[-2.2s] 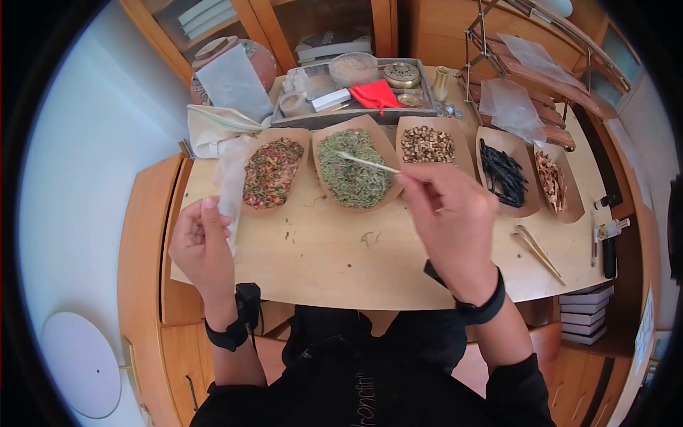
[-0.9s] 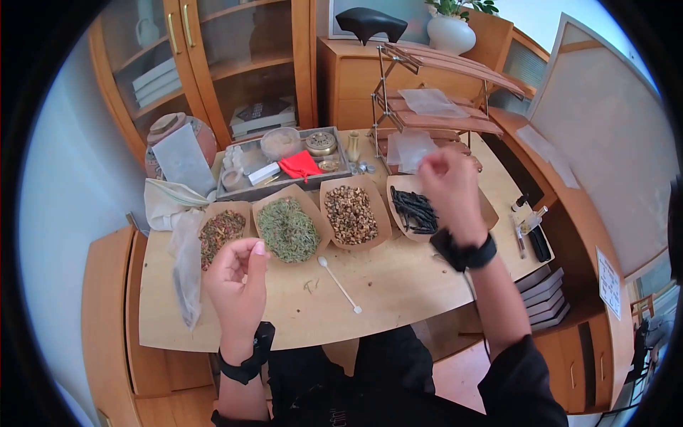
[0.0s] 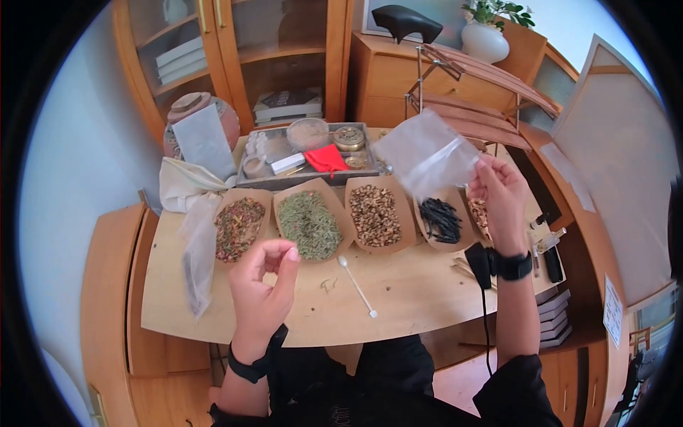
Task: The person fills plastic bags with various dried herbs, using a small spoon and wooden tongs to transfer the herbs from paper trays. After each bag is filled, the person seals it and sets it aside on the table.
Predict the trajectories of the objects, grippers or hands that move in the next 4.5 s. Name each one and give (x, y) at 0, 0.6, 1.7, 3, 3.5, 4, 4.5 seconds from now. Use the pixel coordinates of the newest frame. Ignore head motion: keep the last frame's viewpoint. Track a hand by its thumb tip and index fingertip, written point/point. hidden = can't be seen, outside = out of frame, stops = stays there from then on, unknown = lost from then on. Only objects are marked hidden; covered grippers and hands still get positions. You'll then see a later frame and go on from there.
translucent plastic bag: (427, 153) (356, 249) (346, 261) (332, 259) (293, 255) (266, 255) (270, 258)
wooden tongs: (466, 268) hidden hidden hidden (478, 274) (355, 252) (349, 253)
left hand: (294, 252)/(292, 249) (355, 302)/(332, 192) (356, 324)/(336, 220) (322, 302)/(316, 215) (295, 298)/(275, 215) (282, 298)/(241, 220) (281, 299)/(246, 222)
right hand: (481, 161)/(476, 161) (372, 205)/(373, 213) (366, 213)/(366, 226) (424, 222)/(426, 220) (492, 285)/(492, 278) (360, 265)/(371, 260) (357, 265)/(369, 257)

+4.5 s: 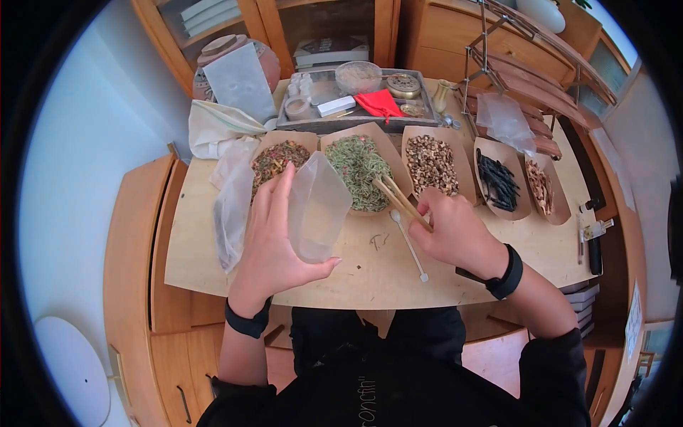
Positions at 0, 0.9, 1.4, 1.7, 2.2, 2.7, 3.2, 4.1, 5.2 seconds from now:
translucent plastic bag: (317, 207) (337, 219) (326, 198) (327, 190) (324, 194) (320, 194) (323, 193) stops
wooden tongs: (408, 208) (404, 191) (410, 173) (391, 177) (422, 151) (406, 168) (399, 173) (401, 164) (410, 182)
left hand: (326, 256)/(292, 163) (341, 268)/(310, 175) (334, 246)/(292, 166) (337, 236)/(292, 159) (335, 238)/(290, 161) (330, 240)/(286, 164) (333, 241)/(288, 163) (336, 235)/(294, 160) (336, 239)/(290, 163)
right hand: (417, 222)/(429, 215) (409, 194)/(421, 208) (424, 183)/(434, 201) (413, 188)/(431, 207) (434, 162)/(441, 184) (418, 175)/(421, 198) (407, 173)/(419, 195) (417, 169)/(426, 185) (420, 178)/(440, 198)

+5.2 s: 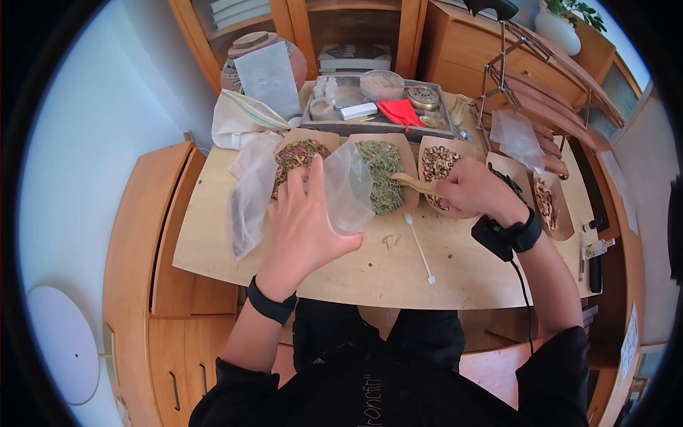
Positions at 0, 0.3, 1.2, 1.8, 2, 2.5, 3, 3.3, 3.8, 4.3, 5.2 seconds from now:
wooden tongs: (426, 187) (408, 188) (414, 154) (424, 159) (420, 170) (409, 173) (405, 178) (417, 164) (398, 172) (413, 175) (398, 177)
left hand: (352, 234)/(316, 158) (351, 233)/(314, 157) (351, 230)/(312, 156) (350, 227)/(307, 155) (351, 231)/(309, 158) (350, 230)/(310, 158) (351, 230)/(311, 158) (350, 229)/(309, 158) (352, 227)/(307, 157) (348, 231)/(303, 161) (345, 232)/(301, 162)
right hand: (435, 185)/(452, 204) (414, 186)/(427, 205) (432, 155)/(442, 175) (432, 160)/(446, 181) (429, 169)/(444, 188) (423, 173)/(434, 177) (411, 182)/(423, 193) (425, 166)/(433, 182) (406, 170)/(421, 186) (423, 173)/(438, 189) (400, 177)/(414, 191)

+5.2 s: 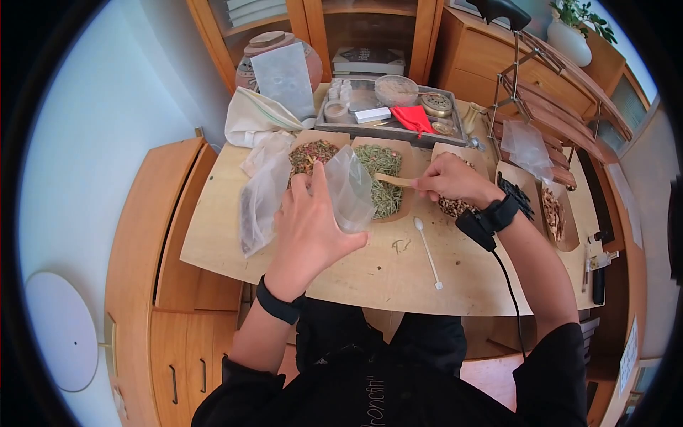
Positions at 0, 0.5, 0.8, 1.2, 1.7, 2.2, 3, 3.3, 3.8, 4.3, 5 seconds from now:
wooden tongs: (410, 183) (423, 160) (405, 175) (420, 170) (418, 195) (418, 196) (402, 178) (429, 171) (431, 182) (419, 194) (425, 174)
right hand: (412, 182)/(425, 197) (437, 166)/(446, 182) (418, 176)/(436, 192) (438, 172)/(460, 185) (427, 194)/(442, 211) (425, 199)/(435, 210) (414, 183)/(431, 197) (438, 171)/(453, 189) (445, 187)/(462, 195) (426, 188)/(438, 209) (436, 178)/(442, 194)

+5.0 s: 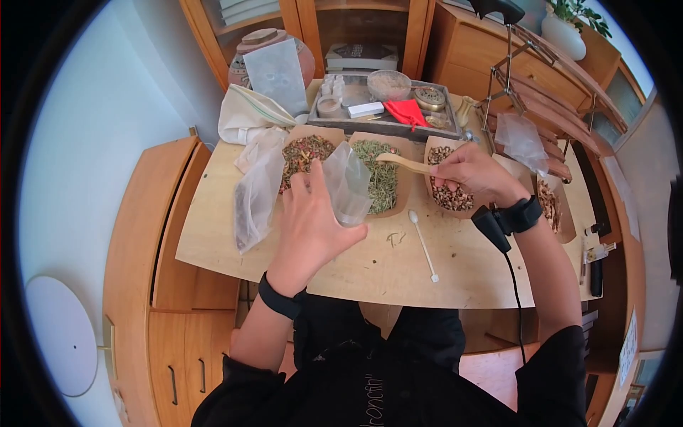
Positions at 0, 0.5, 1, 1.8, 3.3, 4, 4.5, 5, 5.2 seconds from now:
translucent plastic bag: (346, 184) (347, 180) (333, 185) (332, 187) (344, 184) (350, 177) (345, 179) stops
wooden tongs: (418, 167) (398, 174) (401, 208) (410, 194) (421, 185) (409, 159) (426, 167) (412, 178) (406, 178)
left hand: (358, 227)/(312, 164) (361, 222)/(311, 158) (349, 227)/(298, 166) (348, 227)/(297, 165) (355, 226)/(310, 162) (362, 219)/(316, 155) (356, 221)/(309, 159) unknown
right hand: (429, 170)/(436, 186) (413, 181)/(433, 193) (417, 221)/(433, 215) (425, 205)/(435, 207) (432, 188)/(438, 200) (431, 159)/(437, 179) (440, 168)/(451, 186) (419, 168)/(427, 191) (414, 178)/(426, 195)

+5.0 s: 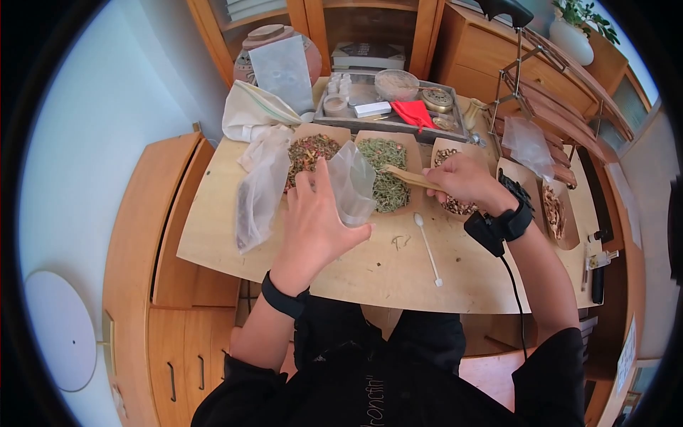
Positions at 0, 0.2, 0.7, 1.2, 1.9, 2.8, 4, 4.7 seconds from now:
wooden tongs: (419, 180) (413, 181) (418, 178) (426, 153) (436, 177) (410, 193) (419, 170) (408, 184)
right hand: (427, 171)/(434, 195) (421, 181)/(433, 199) (431, 183)/(437, 197) (444, 153)/(451, 174) (451, 176)/(463, 190) (417, 195)/(426, 210) (432, 177)/(445, 194) (418, 185)/(427, 204)

